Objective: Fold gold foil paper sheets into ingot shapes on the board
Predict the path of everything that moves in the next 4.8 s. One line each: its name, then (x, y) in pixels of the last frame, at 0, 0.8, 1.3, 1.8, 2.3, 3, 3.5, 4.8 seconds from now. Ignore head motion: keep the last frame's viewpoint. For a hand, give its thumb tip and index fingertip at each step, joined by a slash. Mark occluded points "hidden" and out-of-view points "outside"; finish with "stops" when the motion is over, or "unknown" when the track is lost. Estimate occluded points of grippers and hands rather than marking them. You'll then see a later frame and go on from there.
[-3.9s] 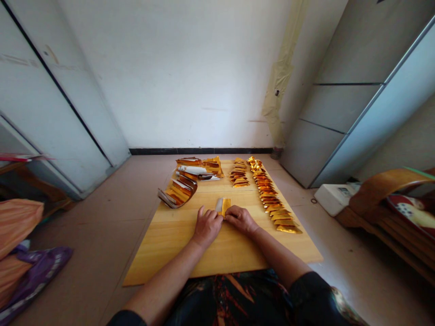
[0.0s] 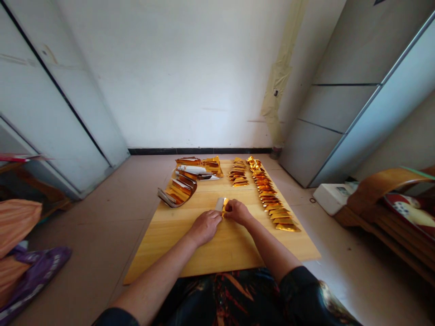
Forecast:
left hand: (216, 221)/(223, 221) (222, 220)/(222, 222) (214, 213)/(215, 216) (212, 212)/(213, 216) (212, 217)/(214, 219) (214, 215)/(215, 218) (214, 217)/(217, 217) (216, 221)/(220, 216)
right hand: (227, 215)/(227, 212) (231, 208)/(227, 207) (225, 218)/(224, 218) (223, 219)/(224, 223) (222, 219)/(223, 222) (226, 217)/(224, 219) (226, 212)/(227, 215) (224, 211)/(226, 211)

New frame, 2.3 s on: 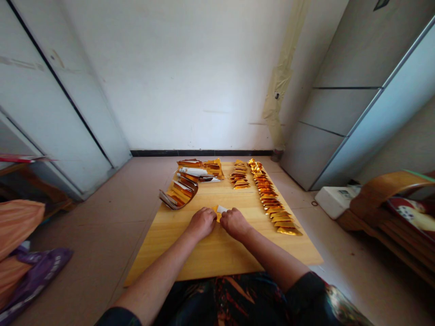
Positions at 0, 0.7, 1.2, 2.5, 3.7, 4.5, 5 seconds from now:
right hand: (223, 222)/(224, 225) (227, 220)/(225, 222) (228, 215)/(228, 217) (225, 214)/(228, 214) (232, 215)/(228, 213) (220, 228)/(216, 230) (221, 228)/(219, 224)

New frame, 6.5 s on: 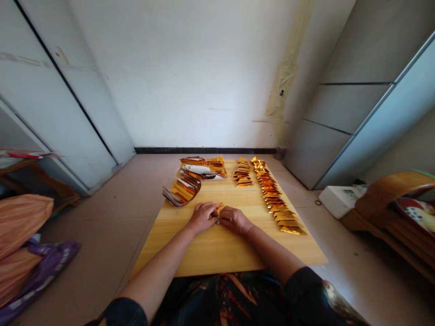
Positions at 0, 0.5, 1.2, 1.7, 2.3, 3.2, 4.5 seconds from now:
left hand: (216, 218)/(220, 206) (217, 219)/(220, 207) (214, 221)/(220, 208) (216, 219)/(221, 210) (217, 219)/(219, 215) (218, 218)/(220, 211) (214, 212)/(220, 212)
right hand: (219, 220)/(217, 223) (220, 221)/(217, 223) (221, 217)/(221, 217) (222, 217)/(222, 217) (226, 216)/(224, 215) (227, 216)/(223, 214) (230, 217)/(231, 219)

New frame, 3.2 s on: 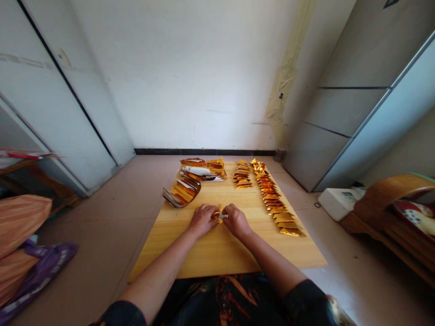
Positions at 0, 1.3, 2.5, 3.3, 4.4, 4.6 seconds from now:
gold foil paper sheet: (221, 214) (223, 212) (222, 209) (224, 205) stops
left hand: (218, 220)/(219, 213) (214, 213)/(220, 214) (216, 212)/(219, 211) (217, 206)/(218, 209) stops
right hand: (227, 218)/(222, 216) (230, 219)/(231, 221) (229, 212)/(228, 213) (231, 206)/(230, 208) (231, 205)/(232, 205) (232, 205)/(232, 204)

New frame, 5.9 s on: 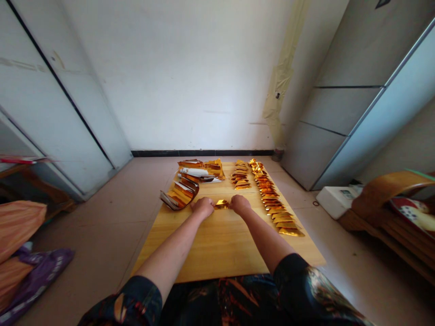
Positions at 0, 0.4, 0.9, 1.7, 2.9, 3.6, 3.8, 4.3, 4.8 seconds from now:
gold foil paper sheet: (221, 204) (222, 203) (222, 205) (221, 206) (218, 207) (219, 208) (219, 209) (218, 212) (218, 212)
left hand: (212, 210)/(214, 209) (215, 207)/(214, 208) (213, 211)/(214, 211) (215, 209)/(212, 208) (213, 209)/(221, 208) (212, 215)/(221, 213) (210, 217)/(219, 217) (207, 221)/(216, 221) (209, 221)/(217, 221)
right hand: (228, 205)/(232, 204) (229, 205)/(232, 204) (228, 205)/(231, 205) (228, 206)/(231, 204) (225, 207)/(223, 207) (224, 208)/(223, 207) (224, 208)/(222, 207) (222, 213)/(222, 209) (223, 212)/(222, 209)

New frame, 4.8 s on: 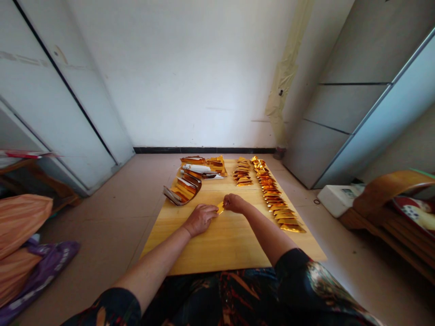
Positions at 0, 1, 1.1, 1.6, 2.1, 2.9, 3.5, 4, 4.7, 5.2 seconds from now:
left hand: (211, 216)/(219, 217) (210, 216)/(217, 218) (210, 216)/(217, 218) (212, 218)/(217, 219) (216, 213)/(220, 211) (213, 210)/(221, 206) (216, 209)/(222, 205) (216, 208)/(222, 204) (218, 204)/(217, 207) (218, 204)/(217, 206)
right hand: (226, 208)/(224, 206) (218, 214)/(223, 204) (218, 214)/(224, 204) (228, 208)/(227, 204) (232, 204)/(229, 203) (229, 208)/(227, 206) (227, 208)/(227, 209) (226, 208)/(227, 209) (230, 206)/(231, 208) (230, 205)/(231, 208)

